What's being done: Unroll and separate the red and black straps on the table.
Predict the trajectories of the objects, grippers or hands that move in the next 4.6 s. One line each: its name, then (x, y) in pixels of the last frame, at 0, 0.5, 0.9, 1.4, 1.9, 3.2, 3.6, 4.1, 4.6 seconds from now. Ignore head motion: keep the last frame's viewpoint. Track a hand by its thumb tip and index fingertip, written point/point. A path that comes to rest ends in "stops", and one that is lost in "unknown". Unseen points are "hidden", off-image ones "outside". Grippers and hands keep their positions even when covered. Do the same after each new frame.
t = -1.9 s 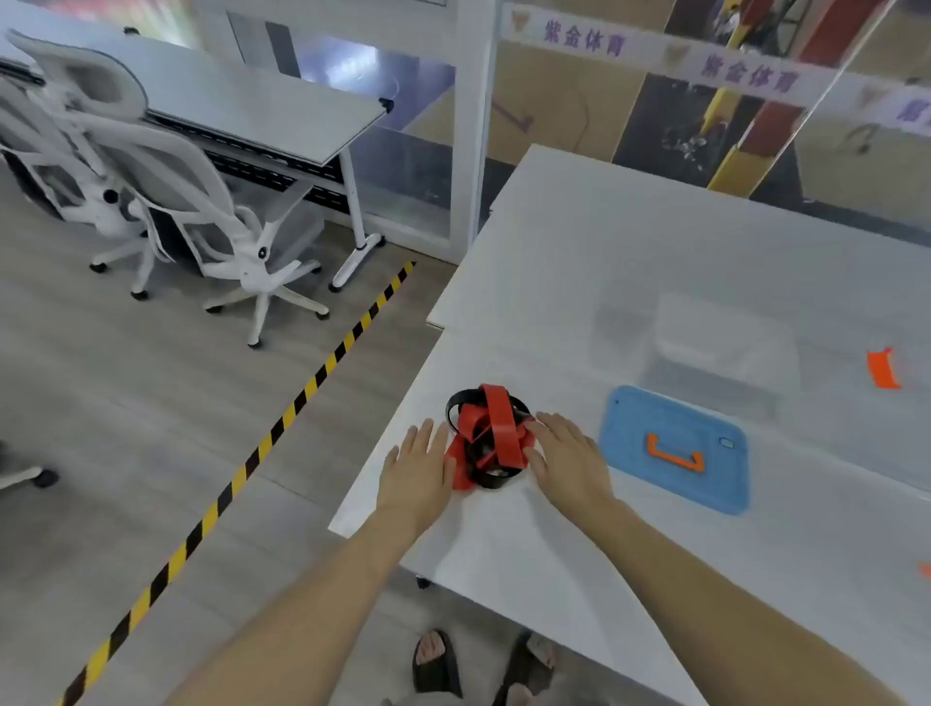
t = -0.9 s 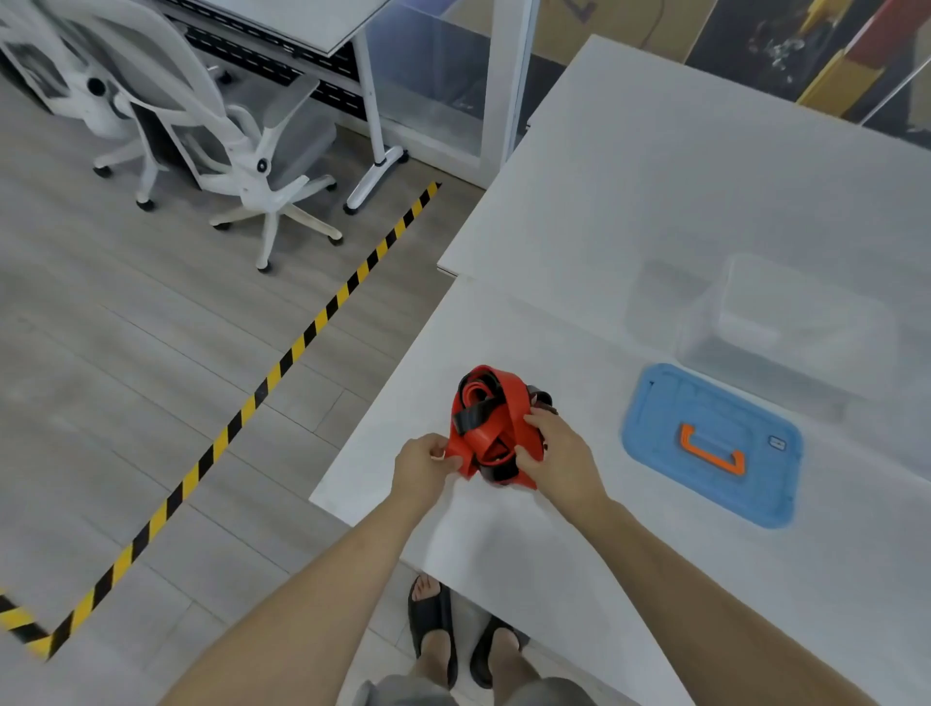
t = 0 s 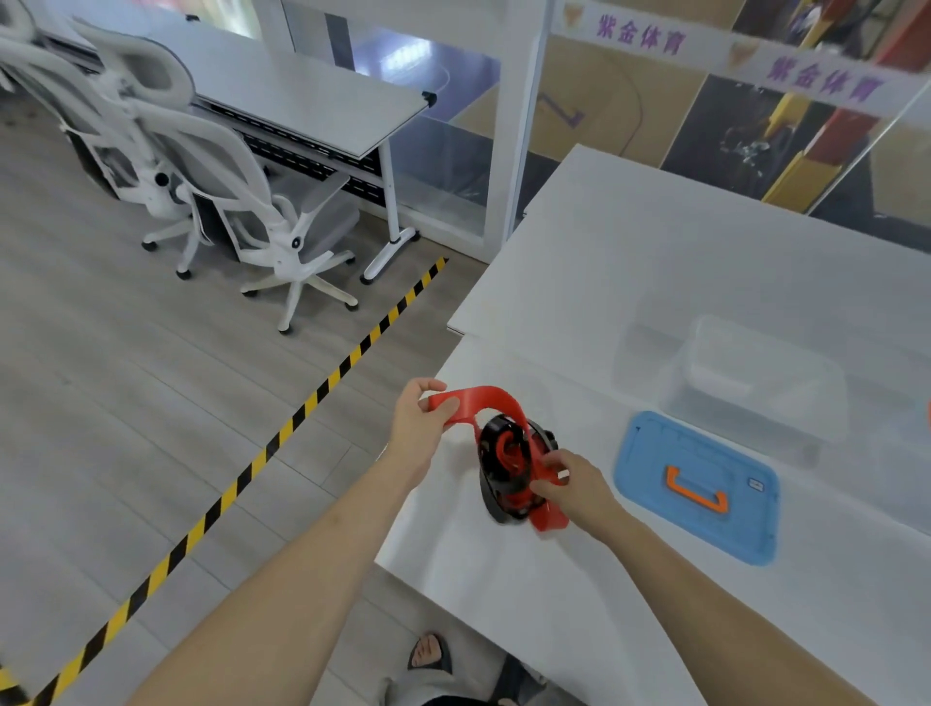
red strap: (506, 441) (506, 410) (482, 409) (506, 386) (509, 421) (537, 363) (519, 446) (514, 440) (509, 449)
black strap: (509, 469) (526, 458) (483, 481) (472, 507) (472, 507) (502, 511) (481, 514) (479, 506) (484, 501)
left hand: (453, 405)/(445, 393) (455, 355)/(444, 344) (437, 354)/(429, 343) (471, 340)/(477, 322) (417, 386)/(422, 385) (458, 460)/(448, 433) (479, 512)/(466, 481) (464, 473)/(443, 467) (456, 473)/(452, 455)
right hand: (534, 487)/(538, 462) (522, 461)/(539, 429) (500, 448)/(502, 445) (482, 419)/(493, 395) (514, 430)/(517, 416) (557, 265)/(562, 270) (544, 370)/(556, 373) (542, 383)/(556, 383) (523, 433)/(538, 418)

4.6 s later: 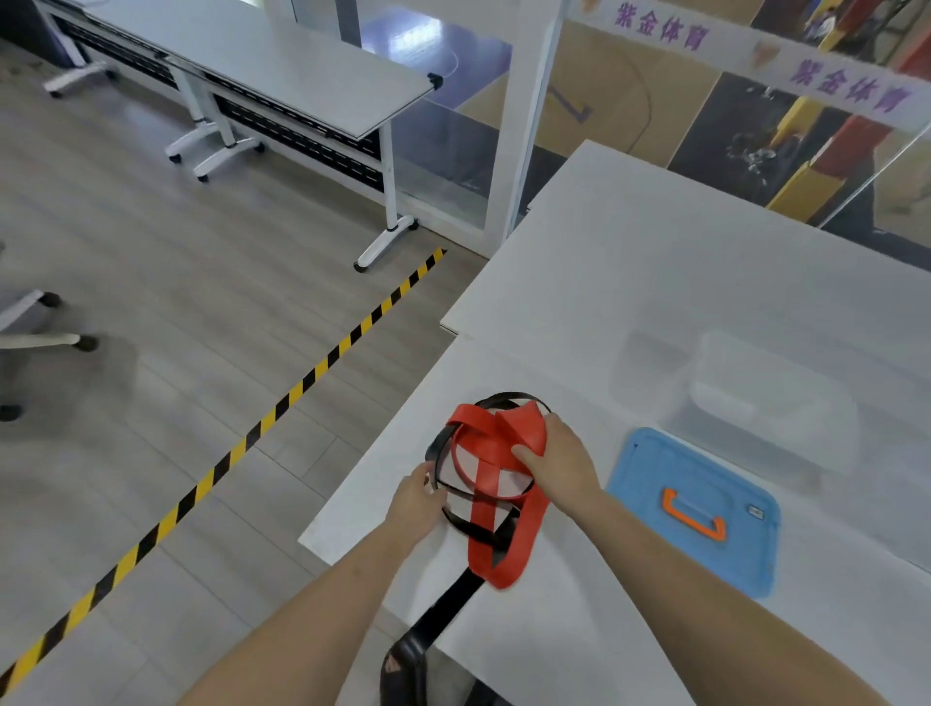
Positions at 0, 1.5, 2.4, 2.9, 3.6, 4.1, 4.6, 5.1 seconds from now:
red strap: (499, 466) (535, 416) (585, 517) (569, 511) (583, 530) (575, 554) (557, 576) (566, 570)
black strap: (468, 527) (468, 518) (491, 531) (495, 545) (475, 531) (471, 556) (473, 552) (461, 538)
left hand: (440, 488)/(437, 466) (433, 407)/(442, 377) (493, 392)/(519, 400) (522, 418)/(545, 417) (454, 425)/(459, 416) (454, 535)/(450, 500) (465, 516)/(471, 505) (443, 504)/(457, 474)
right hand: (515, 450)/(532, 434) (526, 414)/(548, 382) (571, 486)/(588, 455) (571, 499)/(587, 454) (604, 503)/(610, 482) (592, 548)/(607, 529) (607, 611)/(610, 585) (612, 598)/(621, 569)

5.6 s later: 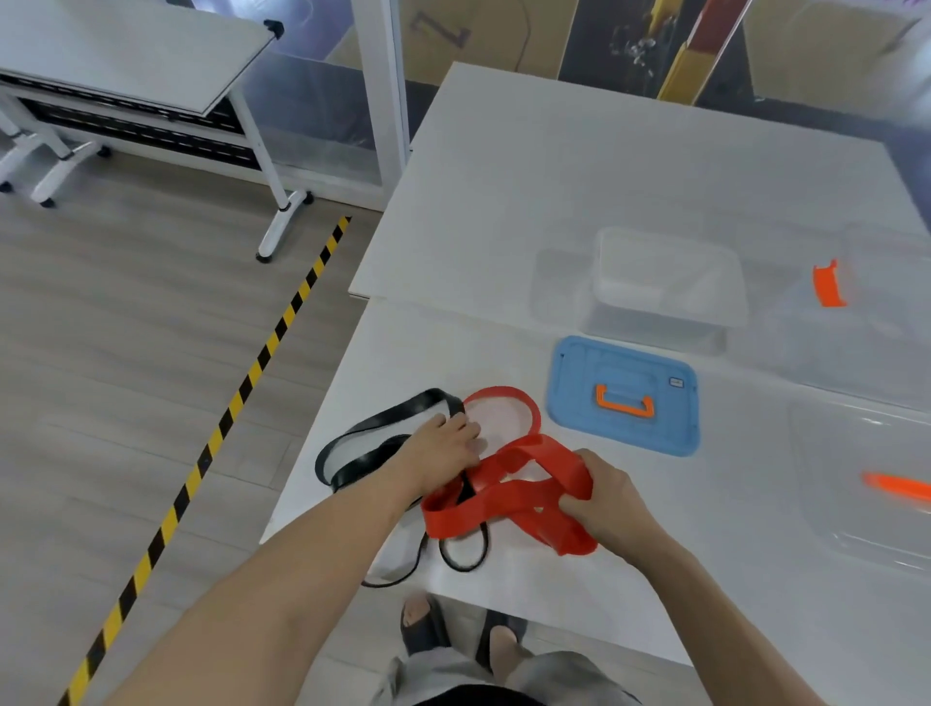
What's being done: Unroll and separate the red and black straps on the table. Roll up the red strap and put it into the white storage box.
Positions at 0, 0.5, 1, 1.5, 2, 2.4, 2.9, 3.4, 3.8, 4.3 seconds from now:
red strap: (516, 488) (509, 484) (560, 491) (648, 503) (617, 503) (590, 513) (586, 510) (613, 505) (591, 504) (591, 504)
black strap: (396, 463) (393, 461) (381, 476) (390, 479) (402, 497) (402, 497) (402, 497) (391, 494) (374, 496) (361, 465)
left hand: (452, 459)/(470, 453) (391, 439)/(403, 419) (403, 480)/(412, 475) (490, 495)/(482, 494) (540, 514)/(535, 491) (536, 529)/(527, 504) (528, 540)/(522, 519) (442, 548)/(436, 521) (411, 584)/(368, 509) (340, 528)/(343, 501)
right hand: (558, 495)/(558, 468) (560, 499)/(559, 460) (650, 517)/(641, 462) (805, 569)/(773, 507) (688, 527)/(670, 477) (615, 578)/(608, 509) (618, 542)/(607, 505) (528, 523)/(514, 489) (443, 539)/(403, 464) (406, 487)/(378, 440)

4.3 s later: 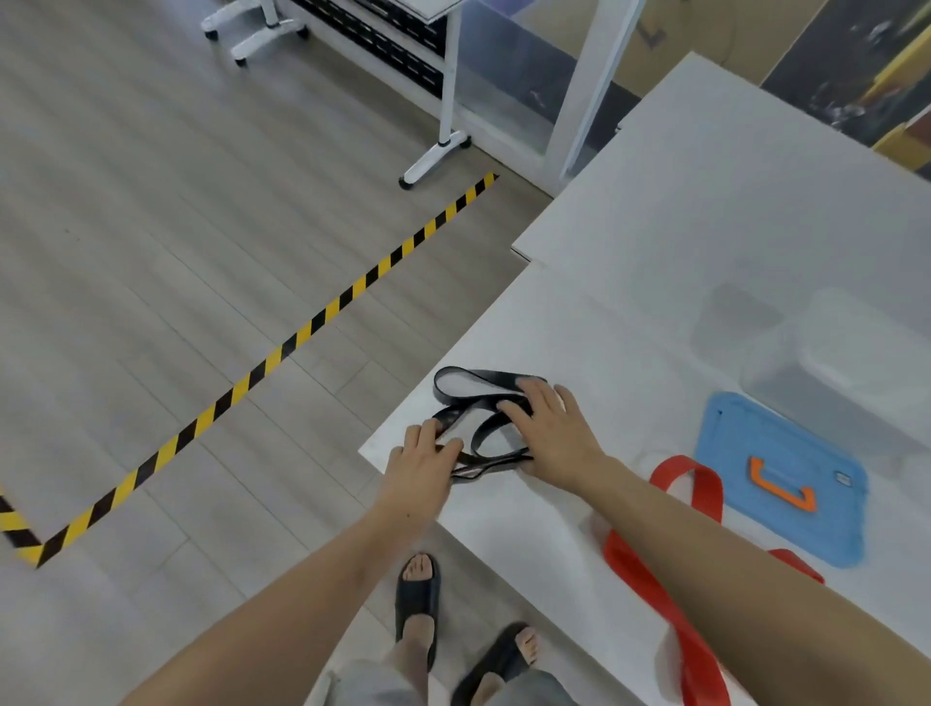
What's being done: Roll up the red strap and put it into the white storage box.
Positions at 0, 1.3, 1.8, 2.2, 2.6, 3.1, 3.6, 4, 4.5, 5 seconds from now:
black strap: (480, 422) (688, 585) outside outside outside outside outside outside outside outside
left hand: (441, 474)/(451, 449) (657, 609)/(678, 509) outside outside outside outside outside outside outside outside
right hand: (517, 465)/(506, 405) (732, 664)/(750, 659) outside outside outside outside outside outside outside outside

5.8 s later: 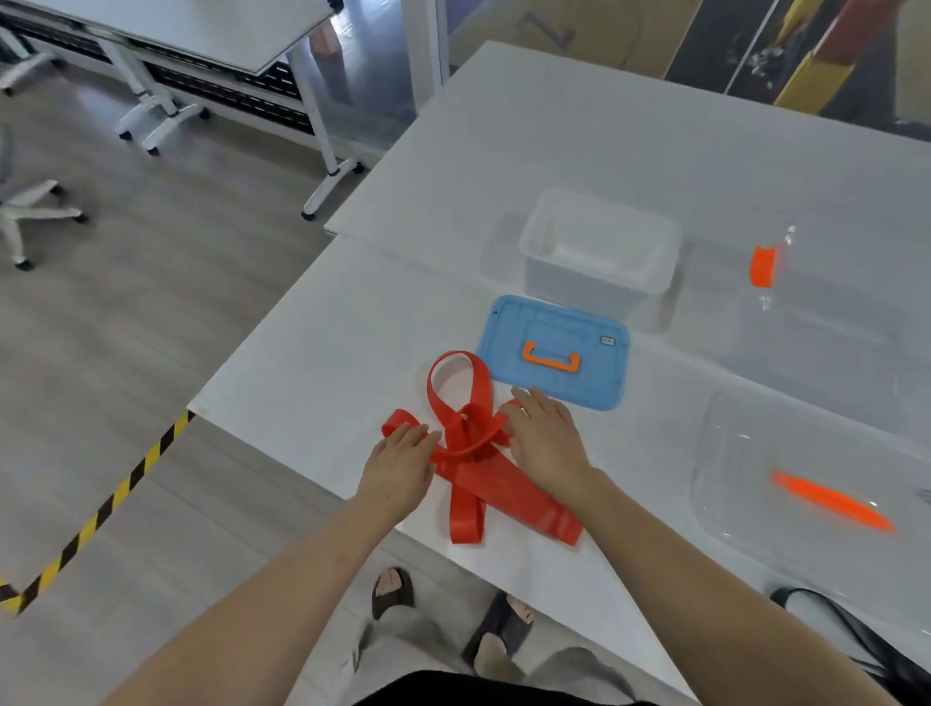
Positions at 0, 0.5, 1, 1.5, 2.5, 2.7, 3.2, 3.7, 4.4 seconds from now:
red strap: (474, 454) (473, 453) (440, 444) (418, 393) (475, 370) (473, 345) (473, 362) (473, 351) (467, 332)
left hand: (431, 462)/(438, 430) (409, 453)/(410, 445) (410, 390)/(428, 358) (434, 296)/(451, 232) (422, 170)/(450, 156) (392, 152)/(399, 106) (424, 232)/(428, 204) (442, 259)/(425, 234) (437, 222)/(439, 186)
right hand: (518, 439)/(506, 413) (504, 447)/(496, 432) (441, 387)/(470, 357) (433, 242)/(456, 201) (461, 282)/(491, 252) (488, 248)/(507, 214) (457, 227)/(458, 193) (451, 230)/(451, 209) (455, 276)/(484, 243)

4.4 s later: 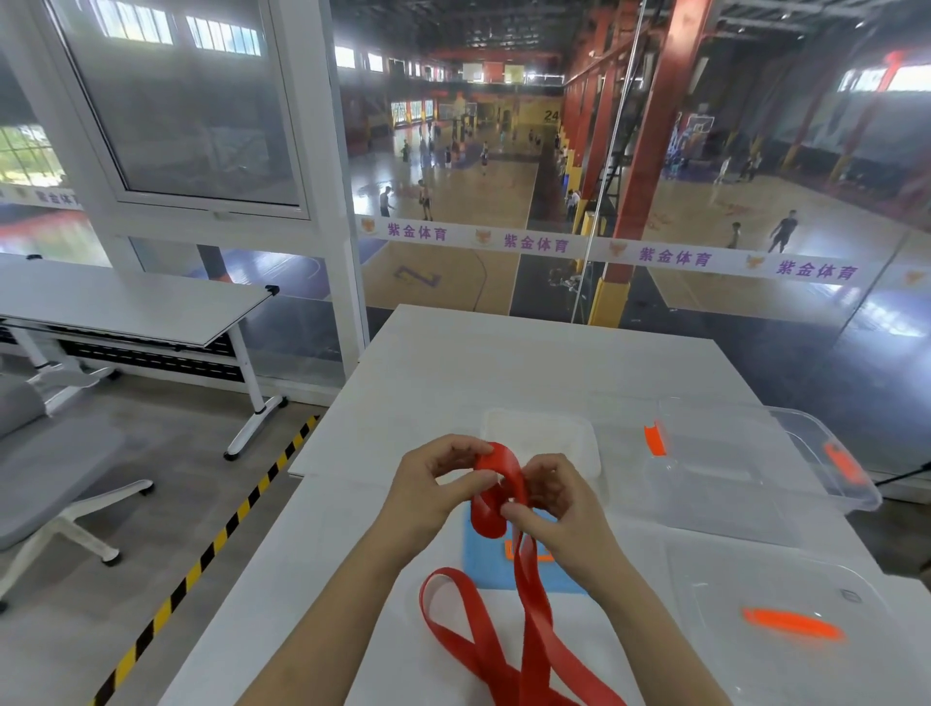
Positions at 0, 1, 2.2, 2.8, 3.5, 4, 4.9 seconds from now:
red strap: (512, 546) (519, 520) (517, 541) (519, 531) (538, 485) (544, 468) (531, 538)
left hand: (492, 473)/(491, 451) (465, 448)/(466, 420) (505, 470)/(511, 443) (514, 480)/(521, 445) (503, 438)/(511, 395) (498, 423)/(512, 393) (530, 499)/(532, 471)
right hand: (505, 506)/(520, 480) (538, 478)/(548, 458) (526, 509)/(538, 475) (532, 492)/(536, 459) (558, 464)/(573, 428) (580, 451)/(594, 413) (542, 506)/(552, 471)

